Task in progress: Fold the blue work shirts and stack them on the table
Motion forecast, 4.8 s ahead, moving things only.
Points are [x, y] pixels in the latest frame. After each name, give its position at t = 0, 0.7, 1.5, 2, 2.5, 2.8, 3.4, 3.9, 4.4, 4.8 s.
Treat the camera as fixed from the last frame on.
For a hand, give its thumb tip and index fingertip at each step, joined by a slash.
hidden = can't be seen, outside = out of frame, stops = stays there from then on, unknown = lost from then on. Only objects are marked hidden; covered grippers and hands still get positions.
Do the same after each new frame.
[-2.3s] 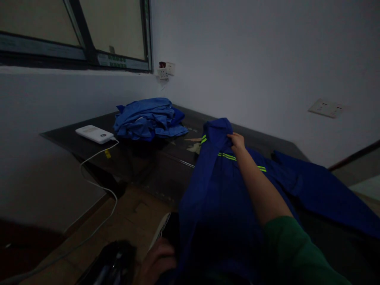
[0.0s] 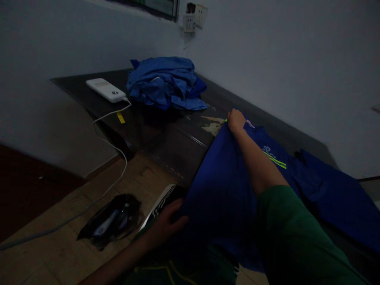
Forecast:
blue work shirt with neon stripes: [235, 190] [233, 193] [241, 191] [244, 193] [240, 185] [243, 184] [243, 174] [242, 173] [247, 172] [246, 173]
right hand: [227, 115]/[229, 116] [226, 136]/[228, 130] [238, 149]/[239, 140] [245, 142]/[245, 137] [256, 147]/[254, 146] [253, 150]/[251, 148] [251, 154]/[245, 147] [250, 155]/[244, 148] [246, 156]/[243, 150] [244, 155]/[239, 153]

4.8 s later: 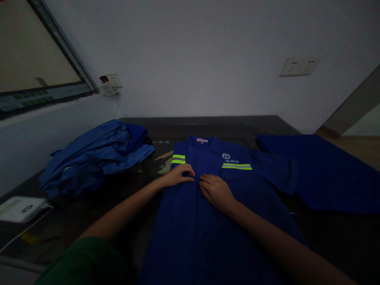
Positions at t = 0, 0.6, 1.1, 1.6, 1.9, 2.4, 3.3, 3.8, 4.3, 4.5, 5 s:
left hand: [195, 181]/[194, 179] [198, 180]/[201, 171] [190, 160]/[191, 154] [188, 154]/[185, 147] [188, 154]/[184, 147] [181, 141]/[180, 141] [182, 142]/[180, 144] [184, 142]/[185, 139] [193, 152]/[188, 143] [191, 150]/[185, 142] [194, 162]/[196, 155]
right hand: [201, 187]/[198, 185] [201, 189]/[199, 188] [190, 178]/[196, 175] [189, 177]/[195, 179] [191, 179]/[195, 176] [193, 179]/[194, 175] [193, 179]/[194, 176] [193, 179]/[194, 177] [192, 180]/[193, 176] [191, 178]/[191, 173] [208, 174]/[199, 168]

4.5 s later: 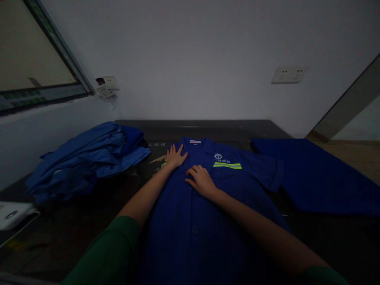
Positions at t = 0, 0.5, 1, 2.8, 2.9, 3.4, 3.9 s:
blue work shirt with neon stripes: [208, 206] [207, 208] [207, 215] [219, 254] [214, 253] [194, 240] [190, 252]
left hand: [187, 153]/[181, 145] [189, 164]/[192, 158] [194, 171]/[195, 161] [234, 148]/[235, 145] [225, 145]/[225, 141] [188, 155]/[189, 153] [174, 179]/[174, 169]
right hand: [186, 180]/[186, 176] [203, 177]/[194, 170] [199, 194]/[195, 182] outside outside outside outside

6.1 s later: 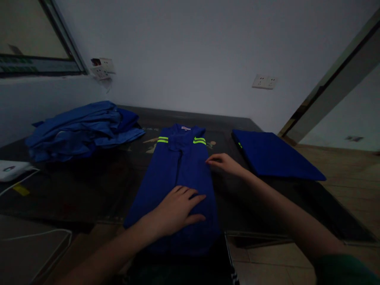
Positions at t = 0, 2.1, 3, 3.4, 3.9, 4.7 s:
blue work shirt with neon stripes: [179, 176] [179, 173] [180, 174] [179, 173] [178, 168] [177, 171]
left hand: [205, 220]/[209, 199] [175, 139]/[176, 132] [166, 151]/[181, 145] [169, 144]/[179, 145] [171, 150]/[181, 146] [175, 157]/[181, 156]
right hand: [209, 162]/[206, 163] [197, 134]/[197, 132] [201, 130]/[200, 131] [198, 130]/[201, 132] [185, 138]/[182, 140] [183, 152]/[180, 151]

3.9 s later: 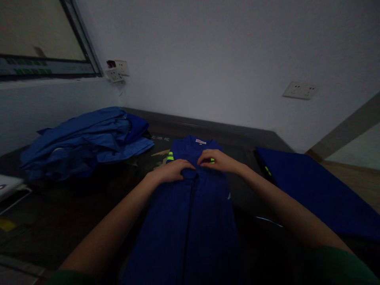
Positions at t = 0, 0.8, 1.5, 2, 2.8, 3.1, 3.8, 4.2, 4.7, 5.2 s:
blue work shirt with neon stripes: [190, 203] [189, 205] [190, 203] [190, 202] [190, 204] [190, 208] [189, 224] stops
left hand: [182, 176]/[195, 171] [187, 187]/[194, 186] [200, 176]/[196, 179] [207, 188]/[209, 175] [212, 198]/[209, 178] [209, 194]/[210, 177] outside/[205, 270] outside/[208, 270] outside/[207, 274] outside
right hand: [202, 164]/[197, 164] [197, 178]/[193, 176] [207, 166]/[205, 159] [212, 151]/[216, 146] [207, 171]/[208, 161] [212, 177]/[211, 166] [218, 283]/[209, 252] [224, 282]/[214, 258] outside/[218, 266] outside

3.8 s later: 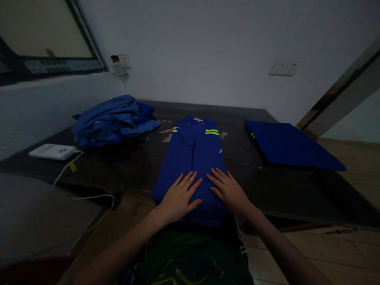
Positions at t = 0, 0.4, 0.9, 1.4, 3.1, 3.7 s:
blue work shirt with neon stripes: [192, 165] [192, 164] [192, 163] [193, 162] [193, 171] [192, 179]
left hand: [200, 200]/[203, 180] [201, 199]/[205, 179] [203, 200]/[204, 178] [194, 221]/[194, 210] [167, 216]/[166, 206] [155, 234]/[152, 217]
right hand: [211, 187]/[206, 175] [215, 186]/[209, 177] [218, 185]/[211, 179] [234, 218]/[229, 218] [219, 222]/[220, 210] [228, 240]/[229, 229]

